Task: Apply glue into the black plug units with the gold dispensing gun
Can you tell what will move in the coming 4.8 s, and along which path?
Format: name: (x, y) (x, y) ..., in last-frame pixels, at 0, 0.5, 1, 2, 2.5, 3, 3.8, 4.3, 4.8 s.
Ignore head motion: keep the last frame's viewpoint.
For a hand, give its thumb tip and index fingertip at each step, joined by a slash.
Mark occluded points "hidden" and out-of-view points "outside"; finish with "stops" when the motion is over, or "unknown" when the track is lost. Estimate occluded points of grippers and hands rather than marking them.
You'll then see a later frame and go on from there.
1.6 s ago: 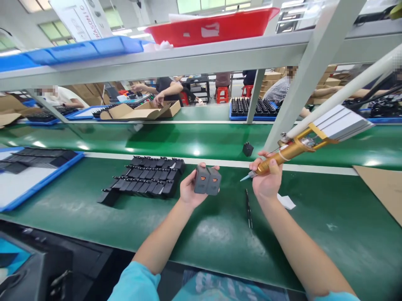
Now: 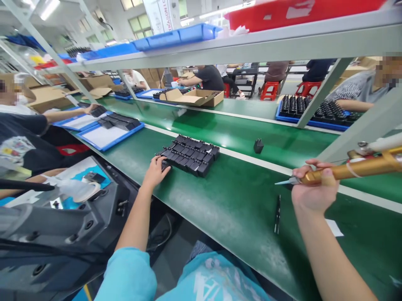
gold dispensing gun: (374, 165) (387, 161) (380, 160) (388, 158) (388, 161) (387, 163) (388, 164) (393, 165) (394, 161)
black plug unit: (161, 163) (165, 163) (170, 162) stops
black plug unit: (166, 166) (166, 163) (174, 166) stops
black plug unit: (259, 146) (259, 146) (250, 139) (267, 185) (262, 184) (266, 182) (268, 185) (273, 190) (264, 185)
left hand: (169, 167)/(166, 158) (169, 165)/(164, 151) (247, 147)/(241, 132) (257, 181)/(259, 172) (256, 192)/(257, 181) (262, 190)/(260, 180) (266, 194)/(266, 181) (274, 199)/(273, 184) (262, 192)/(263, 182)
right hand: (325, 169)/(321, 167) (325, 169)/(320, 167) (323, 167)/(318, 166) (324, 166)/(318, 165) (322, 169)/(330, 165) (321, 171)/(320, 165) (325, 174)/(322, 160) (323, 177)/(314, 171) (351, 181)/(329, 160)

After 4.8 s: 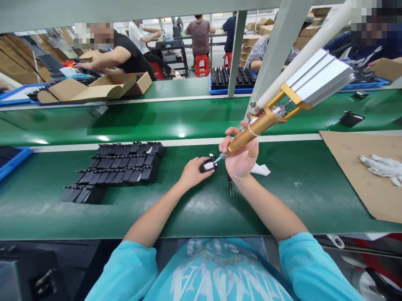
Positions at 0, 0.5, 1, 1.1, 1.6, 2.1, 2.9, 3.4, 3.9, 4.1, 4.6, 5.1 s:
gold dispensing gun: (274, 112) (275, 112) (273, 113) (272, 113) (272, 113) (274, 111) (284, 107) (278, 108) (274, 111) (272, 111) (272, 113) (275, 114)
black plug unit: (208, 166) (205, 165) (205, 166) (204, 167) (199, 163) (194, 159) (186, 156) (181, 155) stops
black plug unit: hidden hidden hidden hidden hidden hidden (239, 146) (225, 142) (203, 163) (206, 165) stops
left hand: (213, 171)/(211, 160) (210, 163)/(213, 157) (208, 166)/(214, 159) (209, 167)/(213, 160) (211, 171)/(214, 162) (191, 149)/(197, 146) (202, 153)/(197, 141) (230, 150)/(227, 140) (206, 163)/(202, 149) (204, 163)/(206, 158) (210, 171)/(207, 162) (209, 171)/(206, 163)
right hand: (256, 139)/(241, 125) (253, 137)/(241, 125) (250, 135)/(241, 124) (249, 136)/(241, 124) (248, 135)/(242, 123) (250, 130)/(246, 122) (260, 121)/(262, 122) (251, 123)/(254, 122) (246, 126)/(248, 124) (242, 128)/(246, 127) (240, 136)/(236, 131) (243, 137)/(237, 136)

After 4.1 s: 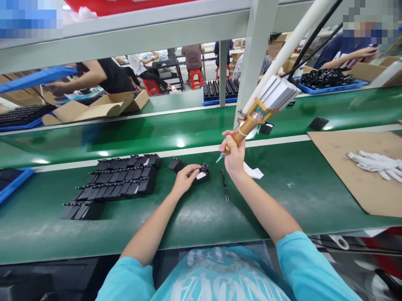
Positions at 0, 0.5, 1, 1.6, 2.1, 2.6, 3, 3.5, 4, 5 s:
gold dispensing gun: (252, 120) (247, 122) (248, 123) (246, 125) (245, 128) (248, 123) stops
black plug unit: (177, 165) (177, 165) (177, 165) (177, 165) (177, 165) (177, 165) (177, 165) (177, 165) (177, 165) (165, 170)
black plug unit: (201, 173) (200, 173) (200, 173) (204, 175) (207, 177) (199, 174) (198, 172) (198, 174) (197, 174) (180, 164)
left hand: (199, 171)/(200, 166) (205, 178)/(202, 170) (203, 178)/(200, 171) (208, 180)/(205, 171) (213, 181)/(208, 171) (203, 179)/(201, 171) (202, 171)/(204, 163) (200, 173)/(205, 165) (203, 174)/(205, 171) (185, 163)/(180, 155)
right hand: (228, 136)/(232, 134) (224, 144)/(222, 139) (227, 144)/(223, 143) (230, 147)/(222, 137) (226, 151)/(218, 147) (239, 145)/(225, 135) (240, 141)/(228, 133) (238, 141)/(228, 133) stops

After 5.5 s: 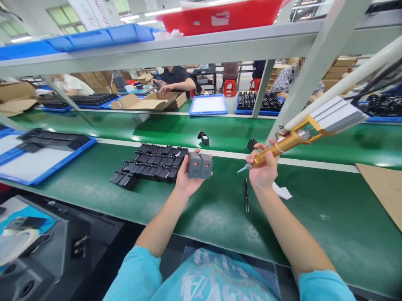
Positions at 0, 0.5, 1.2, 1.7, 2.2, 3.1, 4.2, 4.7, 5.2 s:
gold dispensing gun: (295, 137) (296, 139) (337, 136) (337, 136) (337, 136) (337, 136) (337, 136) (337, 136) (332, 150)
black plug unit: (194, 165) (180, 186) (197, 194) (198, 196) (133, 186) (131, 182) (135, 182) stops
black plug unit: (205, 166) (191, 182) (204, 207) (204, 208) (142, 188) (139, 185) (142, 184) stops
black plug unit: (204, 139) (204, 139) (204, 139) (204, 139) (204, 139) (146, 130) (184, 189) (219, 195) (228, 188)
left hand: (189, 153)/(200, 148) (170, 180)/(184, 167) (209, 219)/(195, 207) (210, 216)/(200, 207) (150, 189)/(142, 178) (144, 184)/(138, 175) (144, 185)/(131, 175) (223, 197)/(206, 170) (221, 194)/(216, 166)
right hand: (268, 152)/(270, 141) (267, 150)/(271, 142) (257, 191)/(265, 175) (221, 188)/(218, 191) (241, 169)/(243, 168) (163, 136)/(167, 134) (214, 189)/(220, 179) (324, 163)/(345, 150) (290, 161)/(294, 147)

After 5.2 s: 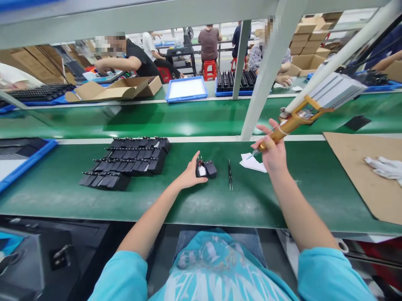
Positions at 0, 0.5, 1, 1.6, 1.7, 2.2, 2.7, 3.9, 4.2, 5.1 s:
gold dispensing gun: (298, 119) (243, 100) (237, 105) (233, 106) (233, 106) (234, 106) (228, 107) (244, 104) (247, 103) (249, 103)
black plug unit: (201, 170) (194, 168) (197, 167) (194, 169) (194, 168) (196, 168) (202, 171) (194, 165) (192, 164) hidden
left hand: (206, 178)/(198, 152) (194, 173)/(196, 158) (198, 169)/(195, 161) (197, 169)/(194, 159) (197, 169)/(194, 159) (197, 169)/(196, 159) (205, 173)/(202, 160) (195, 161)/(197, 156) (193, 164)/(198, 155) (198, 167)/(196, 158)
right hand: (264, 136)/(268, 122) (220, 123)/(219, 118) (228, 128)/(219, 122) (232, 130)/(219, 132) (232, 129)/(219, 131) (236, 130)/(219, 122) (229, 136)/(215, 131) (240, 127)/(226, 118) stops

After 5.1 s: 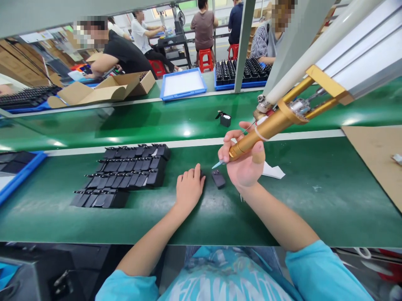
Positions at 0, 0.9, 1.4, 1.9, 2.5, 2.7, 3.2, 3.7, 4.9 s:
gold dispensing gun: (290, 113) (290, 112) (287, 109) (289, 108) (292, 104) (292, 106) (289, 106) (283, 109) (293, 108)
black plug unit: hidden (175, 183) (131, 200) (122, 199) stops
black plug unit: (224, 119) (224, 119) (224, 119) (224, 119) (193, 119) (213, 122) (220, 127) hidden (197, 174)
black plug unit: hidden (231, 126) (231, 126) (231, 126) (231, 126) (230, 116) (244, 117) hidden hidden
left hand: (203, 176)/(200, 166) (168, 172)/(180, 159) (141, 197)/(133, 189) (156, 161)/(145, 147) (199, 127)/(184, 115) (216, 131)/(202, 114) (227, 132)/(218, 115) unknown
right hand: (261, 140)/(242, 126) (256, 134)/(253, 129) (259, 131)/(251, 132) (259, 129)/(252, 129) (259, 123)/(256, 123) (257, 124)/(254, 124) (255, 125)/(251, 125) (250, 129)/(247, 128) (248, 133)/(249, 130)

